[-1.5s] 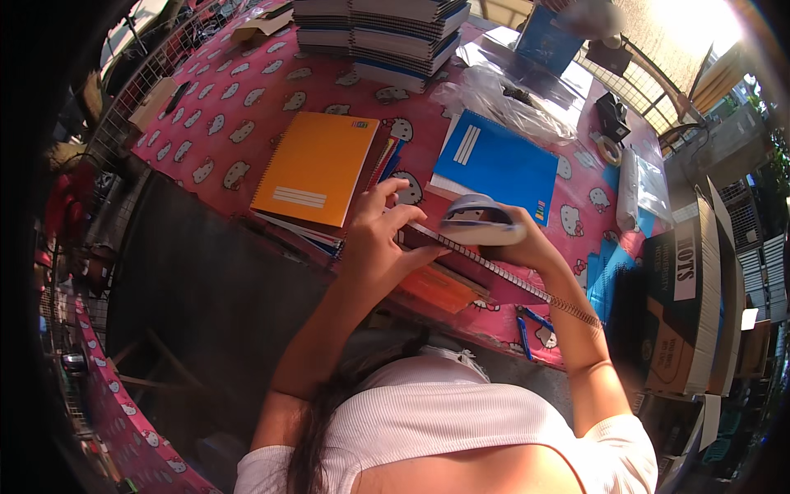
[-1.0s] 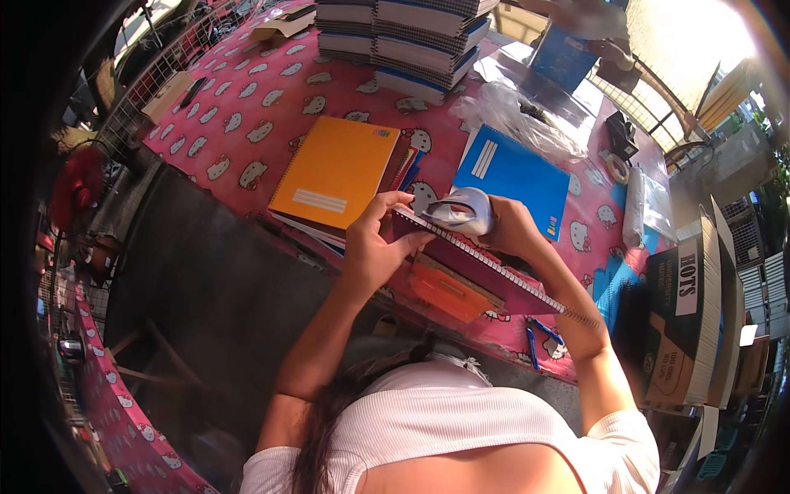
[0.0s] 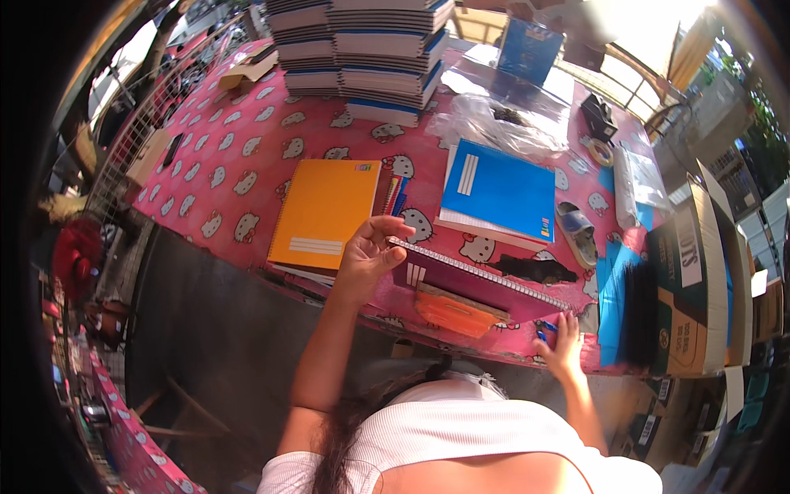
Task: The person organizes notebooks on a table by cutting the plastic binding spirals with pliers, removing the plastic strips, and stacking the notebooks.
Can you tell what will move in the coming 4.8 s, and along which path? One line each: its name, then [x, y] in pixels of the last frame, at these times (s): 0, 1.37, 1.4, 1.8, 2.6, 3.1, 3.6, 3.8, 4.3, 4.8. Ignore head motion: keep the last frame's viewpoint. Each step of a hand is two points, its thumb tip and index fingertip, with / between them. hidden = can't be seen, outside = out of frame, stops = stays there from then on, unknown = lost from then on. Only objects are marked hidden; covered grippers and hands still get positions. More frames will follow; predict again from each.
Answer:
purple spiral notebook: [476, 284] [469, 259] [451, 260] [322, 213] [353, 220] [353, 219] [344, 301] [340, 291] [342, 296] [361, 284]
stack of assorted colored spiral notebooks: [328, 215] [328, 215] [328, 215] [328, 215] [328, 215] [399, 197] [384, 299] [378, 290] [378, 289] [403, 271]
blue-handled pliers: [546, 331] [576, 332] stops
orange slotted notebook holder: [458, 312] [458, 312] [458, 312] [466, 299] [496, 291] stops
left hand: [406, 244]/[399, 229] [372, 226]/[364, 221] [334, 233]/[330, 227] [356, 159]/[351, 133] [333, 198]/[339, 210] [326, 220]/[348, 185] [329, 267]/[376, 235] [338, 261]/[394, 211] [322, 271]/[377, 221] [343, 266]/[369, 242]
right hand: [543, 336]/[564, 318] [565, 337]/[581, 322] [563, 340]/[579, 325] [469, 308]/[469, 284] [393, 230]/[396, 245] [376, 270]/[438, 260] [349, 346]/[407, 362] [337, 344]/[415, 356] [336, 330]/[380, 331] [356, 319]/[408, 320]

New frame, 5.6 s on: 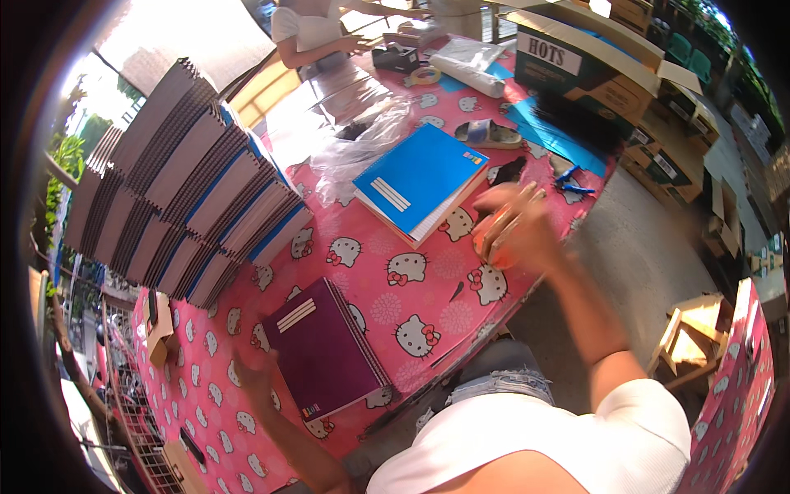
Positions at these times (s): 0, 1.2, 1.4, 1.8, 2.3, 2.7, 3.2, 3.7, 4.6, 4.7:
blue-handled pliers: [571, 184] [433, 338] [402, 360] [397, 357] [401, 335] [402, 342] [400, 356] [400, 361] [403, 355] [399, 362]
left hand: [270, 350]/[236, 344] outside [402, 404]/[386, 408] [393, 374]/[384, 378] [393, 361]/[388, 365] [384, 368]/[388, 372] [397, 378]/[380, 383] stops
right hand: [485, 227]/[483, 197] [442, 346]/[427, 328] [411, 367]/[393, 351] [409, 361]/[390, 346] [407, 335]/[399, 315] [406, 344]/[408, 321] [410, 364]/[397, 331] [411, 367]/[413, 340] [412, 360]/[405, 332] [408, 364]/[400, 337]

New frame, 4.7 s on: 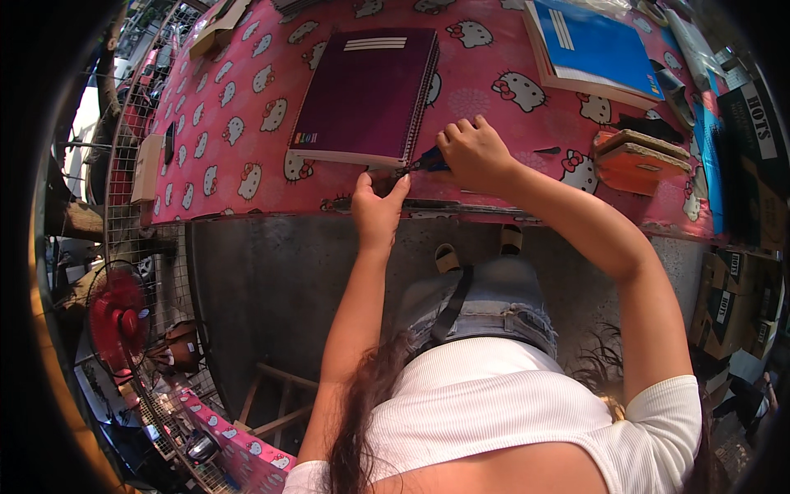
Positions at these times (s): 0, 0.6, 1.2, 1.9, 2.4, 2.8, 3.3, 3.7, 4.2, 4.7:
blue-handled pliers: [430, 162] [428, 162] [433, 163] [520, 125] [523, 136] [529, 133] [536, 129] [502, 116] [447, 157] [432, 157]
bunch of black spiral offcuts: hidden hidden [391, 187] [426, 173] outside hidden hidden hidden hidden hidden
left hand: [405, 174]/[391, 171] [407, 181]/[388, 176] [407, 183]/[388, 181] [429, 170]/[422, 164] outside unknown
right hand: [435, 172]/[451, 140] [440, 175]/[449, 137] [442, 176]/[447, 135] [507, 114]/[501, 138] [519, 135]/[501, 136] [508, 144]/[494, 137] [551, 112]/[523, 119] [515, 93]/[491, 108] [453, 170]/[454, 146] [439, 170]/[430, 137]

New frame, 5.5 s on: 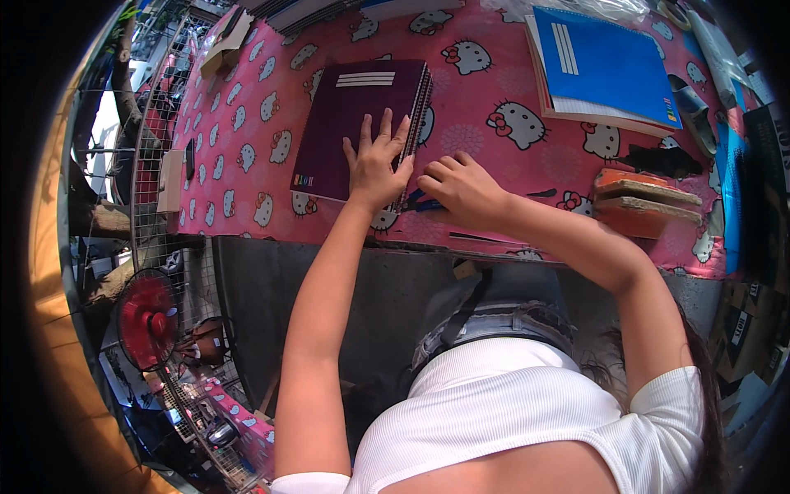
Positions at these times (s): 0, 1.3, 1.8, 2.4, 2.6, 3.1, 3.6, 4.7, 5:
blue-handled pliers: [421, 201] [430, 208] [424, 208] [422, 208] [425, 207] [485, 180] [496, 181] stops
left hand: [409, 159]/[408, 118] [412, 173]/[410, 109] [411, 172]/[410, 108] [410, 176]/[407, 107] [411, 174]/[409, 103] [335, 124]/[321, 105] [342, 175]/[351, 182] [276, 134]/[302, 139] [294, 171]/[315, 161]
right hand: [429, 215]/[425, 187] [417, 215]/[436, 207] [426, 216]/[425, 187] [433, 213]/[423, 187] [427, 215]/[428, 191] [484, 197]/[491, 154] [384, 71]/[405, 80] [370, 168]/[409, 159] [403, 158]/[442, 121]

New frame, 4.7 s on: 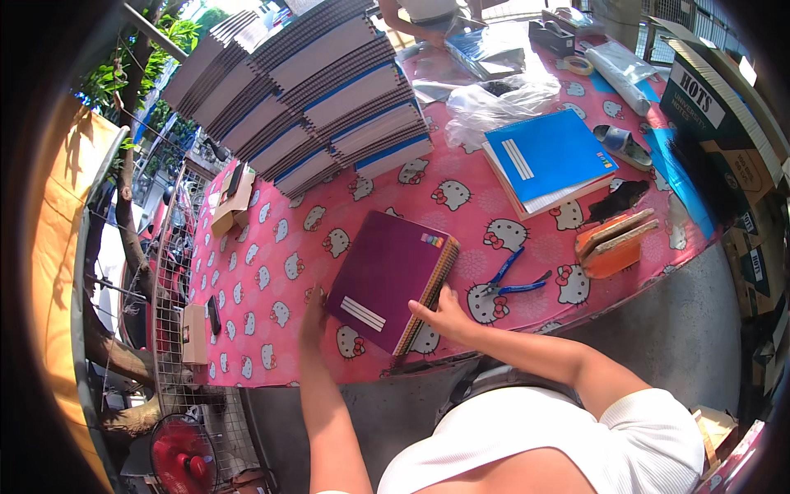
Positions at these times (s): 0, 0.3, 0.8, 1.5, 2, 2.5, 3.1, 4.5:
blue-handled pliers: [509, 279] [509, 279] [509, 281] [469, 318] stops
left hand: [315, 284]/[336, 288] [339, 315]/[353, 306] [380, 348]/[373, 351] [450, 338]/[444, 341] [449, 335]/[443, 339] [447, 338]/[444, 339] [446, 337]/[440, 340] [451, 334]/[436, 336]
right hand: [411, 301]/[436, 288] [438, 286]/[456, 250] [522, 288]/[510, 258] [473, 327]/[464, 303] [474, 325]/[459, 305] [478, 324]/[461, 302] [471, 331]/[479, 300] [472, 334]/[483, 307]

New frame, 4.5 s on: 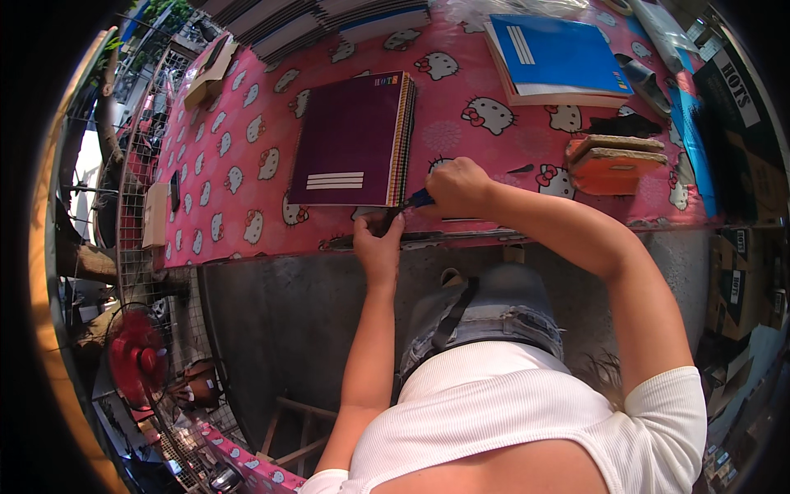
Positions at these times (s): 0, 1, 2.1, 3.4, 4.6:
blue-handled pliers: [418, 199] [421, 195] [469, 186] [419, 197] [428, 197]
bunch of black spiral offcuts: [384, 225] [387, 229] [491, 2] hidden hidden
left hand: [400, 213]/[384, 215] [400, 221]/[383, 222] [512, 1]/[492, 1] [397, 159]/[391, 131] [400, 186]/[392, 123]
right hand: [424, 217]/[443, 190] [431, 208]/[437, 172] [468, 200]/[468, 159] [430, 211]/[415, 181] [440, 208]/[431, 181]

